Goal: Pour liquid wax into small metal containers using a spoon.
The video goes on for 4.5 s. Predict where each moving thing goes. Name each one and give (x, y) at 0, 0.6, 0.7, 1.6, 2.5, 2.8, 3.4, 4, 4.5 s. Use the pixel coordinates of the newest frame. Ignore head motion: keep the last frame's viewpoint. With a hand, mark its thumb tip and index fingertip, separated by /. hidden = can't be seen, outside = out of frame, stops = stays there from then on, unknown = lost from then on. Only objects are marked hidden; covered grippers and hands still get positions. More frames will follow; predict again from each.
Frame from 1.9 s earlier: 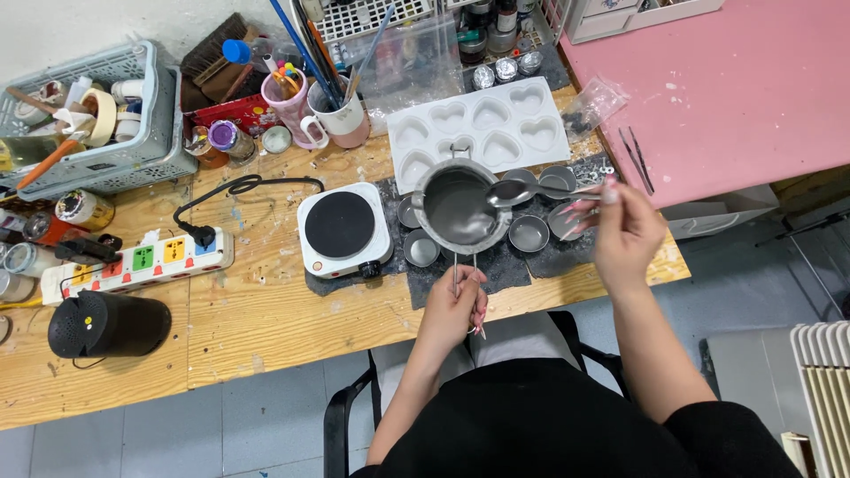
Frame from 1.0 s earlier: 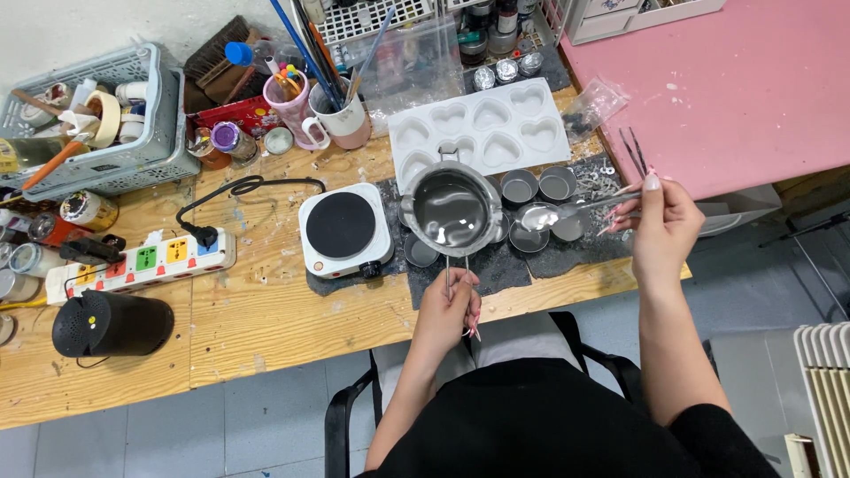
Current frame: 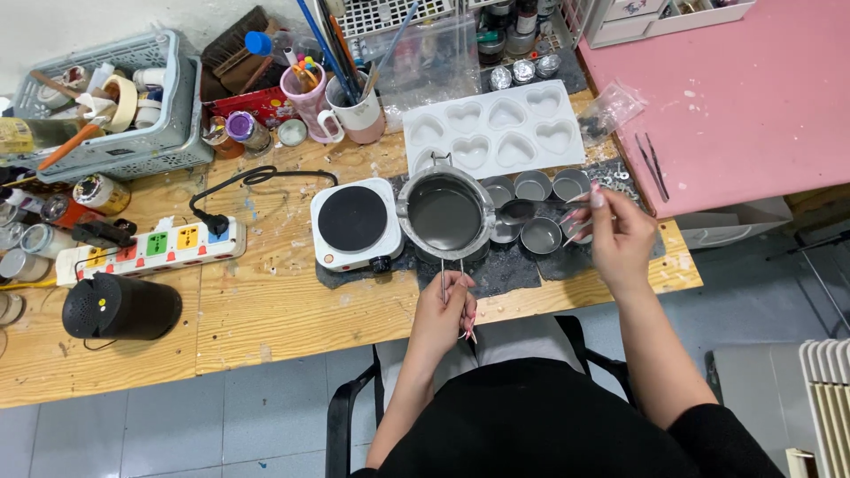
metal wax melting pot: (445, 214) (457, 209) (460, 209) (434, 207) (440, 212) (444, 212) (420, 220) (396, 224) (404, 225)
metal spoon: (551, 206) (510, 205) (512, 209) (558, 205) (540, 187) (493, 207) (499, 212) (507, 223) (510, 203)
left hand: (464, 278)/(471, 286) (475, 276)/(481, 284) (477, 275)/(483, 283) (455, 271)/(462, 279) (459, 277)/(465, 284) (463, 279)/(469, 286) (445, 284)/(453, 290) (424, 288)/(433, 293) (431, 290)/(439, 296)
right hand: (595, 196)/(585, 192) (553, 197)/(543, 191) (550, 193)/(540, 193) (618, 173)/(600, 184) (600, 173)/(584, 176) (530, 194)/(521, 191) (557, 171)/(542, 185) (546, 212)/(540, 210) (574, 191)/(560, 192)

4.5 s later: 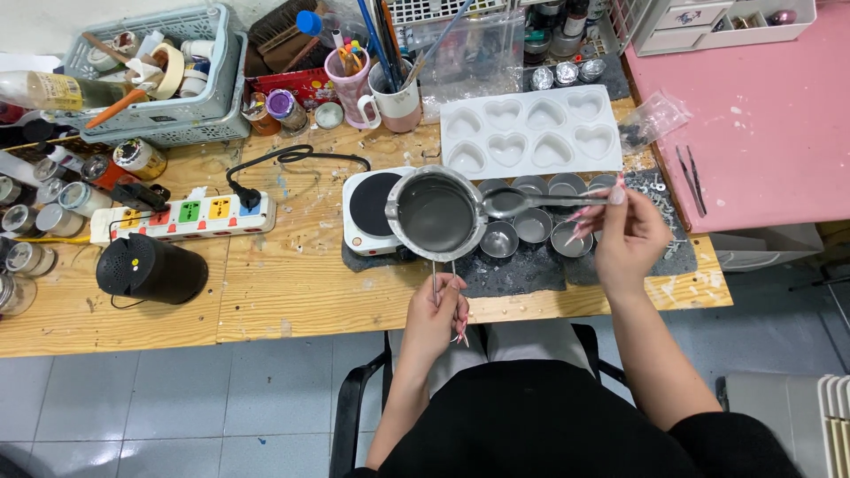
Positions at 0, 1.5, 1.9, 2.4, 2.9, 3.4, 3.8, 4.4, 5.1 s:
metal wax melting pot: (436, 214) (411, 210) (425, 211) (434, 212) (396, 213) (380, 214) (392, 213) (427, 212) (385, 213)
metal spoon: (547, 200) (543, 218) (519, 199) (482, 216) (510, 206) (497, 218) (504, 212) (479, 214) (513, 204)
left hand: (456, 280)/(463, 288) (436, 277)/(443, 282) (448, 280)/(455, 286) (454, 283)/(461, 289) (425, 281)/(433, 284) (412, 280)/(421, 282) (421, 278)/(429, 283) (450, 282)/(456, 288) (416, 282)/(425, 282)
right hand: (616, 193)/(601, 193) (592, 212)/(582, 210) (587, 185)/(568, 190) (534, 185)/(522, 195) (571, 167)/(555, 181) (531, 210)/(524, 204) (541, 205)/(533, 202) (519, 194)/(507, 195) (561, 176)/(550, 182)

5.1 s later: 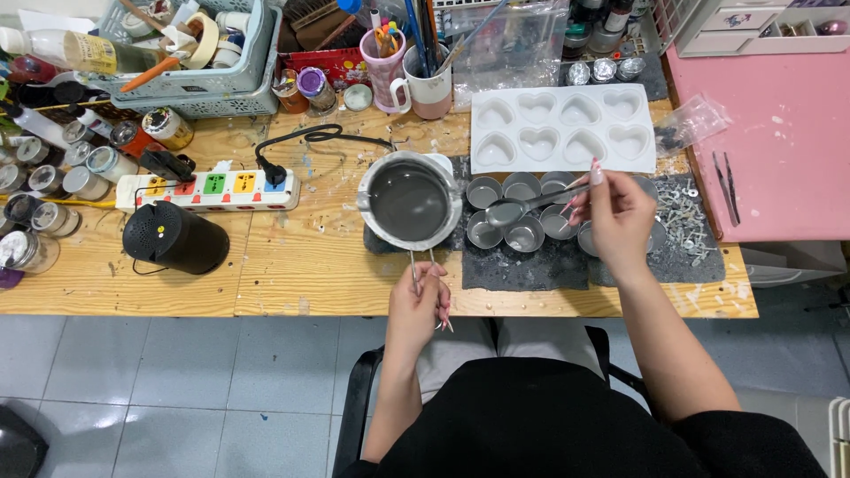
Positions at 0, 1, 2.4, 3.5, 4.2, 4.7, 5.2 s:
metal wax melting pot: (409, 200) (450, 192) (591, 115) (562, 119) (564, 122) (558, 121) (550, 120)
metal spoon: (541, 200) (584, 180) (644, 132) (689, 125) (608, 134) (643, 128) (692, 127)
left hand: (435, 272)/(444, 273) (466, 263)/(474, 269) (590, 189)/(592, 197) (569, 185)/(571, 194) (569, 189)/(570, 198) (565, 190)/(568, 197) (561, 187)/(565, 193)
right hand: (594, 175)/(580, 180) (665, 173)/(642, 177) (727, 102)/(704, 116) (744, 119)/(734, 118) (666, 109)/(649, 117) (724, 100)/(702, 112) (743, 115)/(729, 120)

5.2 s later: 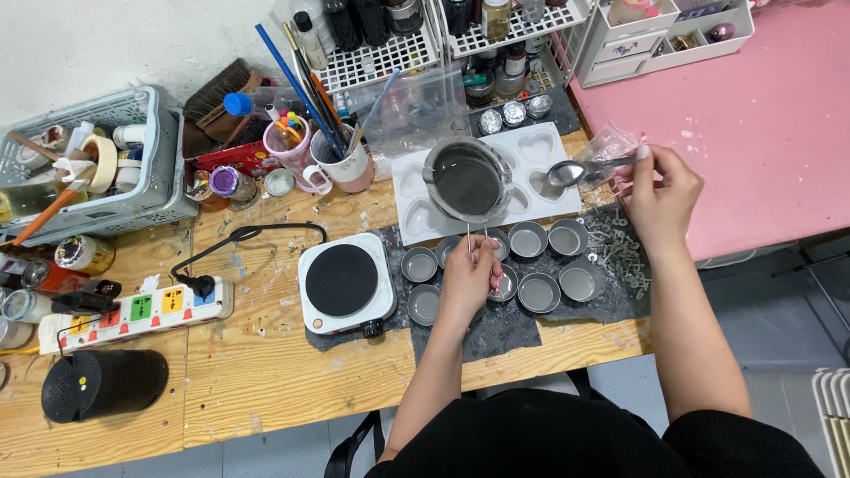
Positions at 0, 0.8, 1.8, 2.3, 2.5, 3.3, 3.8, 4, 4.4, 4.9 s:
metal wax melting pot: (466, 179) (468, 181) (440, 179) (443, 180) (451, 177) (453, 178) (439, 179) (438, 180) (448, 180) (459, 178)
metal spoon: (600, 165) (514, 183) (552, 173) (550, 159) (522, 156) (518, 175) (553, 170) (543, 173) (518, 154) (505, 182)
left hand: (491, 243)/(497, 247) (491, 245)/(497, 251) (470, 238)/(476, 242) (471, 239)/(477, 243) (478, 240)/(483, 244) (478, 240)/(483, 245) (468, 236)/(475, 242) (468, 237)/(474, 242) (475, 239)/(480, 243) (485, 238)/(490, 243)
right hand: (642, 150)/(631, 154) (550, 160)/(540, 162) (600, 148)/(588, 156) (608, 142)/(597, 144) (572, 144)/(562, 140) (576, 138)/(561, 151) (597, 149)/(587, 151) (577, 164)/(573, 163) (567, 140)/(555, 139) (540, 148)/(530, 163)

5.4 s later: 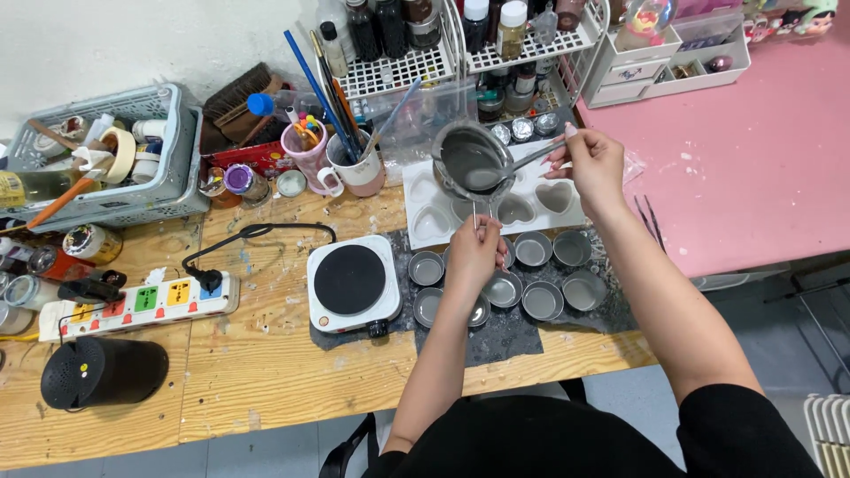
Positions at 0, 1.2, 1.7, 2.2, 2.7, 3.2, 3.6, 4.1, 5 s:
metal wax melting pot: (473, 161) (456, 168) (470, 169) (455, 170) (447, 171) (469, 169) (482, 169) (482, 169) (472, 169)
metal spoon: (519, 163) (544, 138) (513, 169) (527, 156) (544, 153) (526, 154) (524, 178) (541, 164) (570, 140)
left hand: (497, 221)/(500, 228) (481, 223)/(485, 231) (490, 226)/(493, 235) (479, 224)/(483, 231) (472, 223)/(476, 229) (489, 225)/(492, 234) (501, 229)/(502, 235) (499, 230)/(502, 234) (493, 227)/(496, 233)
right hand: (570, 127)/(555, 142) (592, 122)/(581, 126) (546, 142)/(534, 154) (582, 124)/(568, 137) (575, 137)/(567, 143) (566, 145)/(557, 145) (565, 146)/(553, 160) (596, 132)/(579, 145) (615, 130)/(604, 131)

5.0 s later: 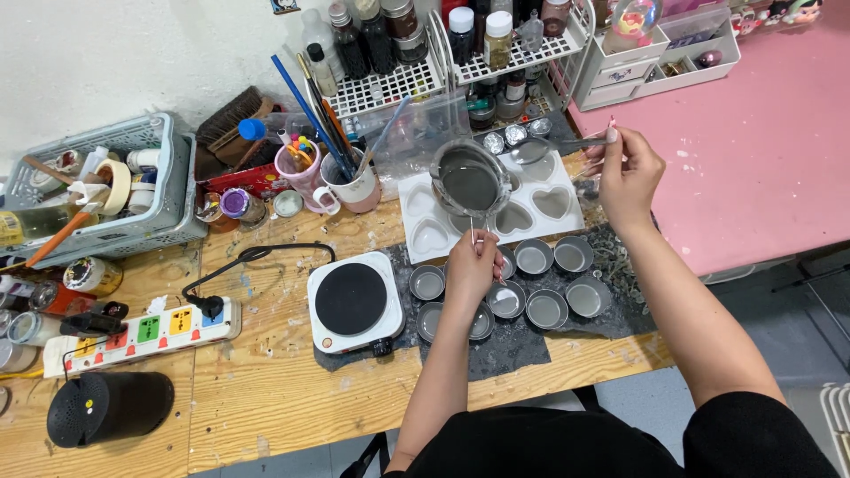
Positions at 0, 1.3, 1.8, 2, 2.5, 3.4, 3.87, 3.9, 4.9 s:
metal wax melting pot: (469, 178) (467, 176) (457, 177) (458, 180) (455, 198) (414, 227) (411, 224) (411, 224) (425, 220)
metal spoon: (566, 145) (567, 148) (582, 139) (577, 141) (502, 185) (488, 202) (516, 193) (514, 194) (470, 215)
left hand: (493, 235)/(497, 242) (491, 235)/(494, 239) (484, 234)/(488, 237) (484, 234)/(488, 240) (481, 260)/(485, 267) (447, 285)/(453, 290) (445, 281)/(451, 285) (445, 281)/(451, 285) (454, 282)/(458, 284)
right hand: (610, 133)/(600, 135) (625, 116)/(607, 132) (615, 129)/(608, 129) (627, 124)/(616, 129) (534, 171)/(525, 170) (533, 164)/(522, 178) (550, 167)/(542, 175) (547, 170)/(539, 175) (507, 177)/(500, 193)

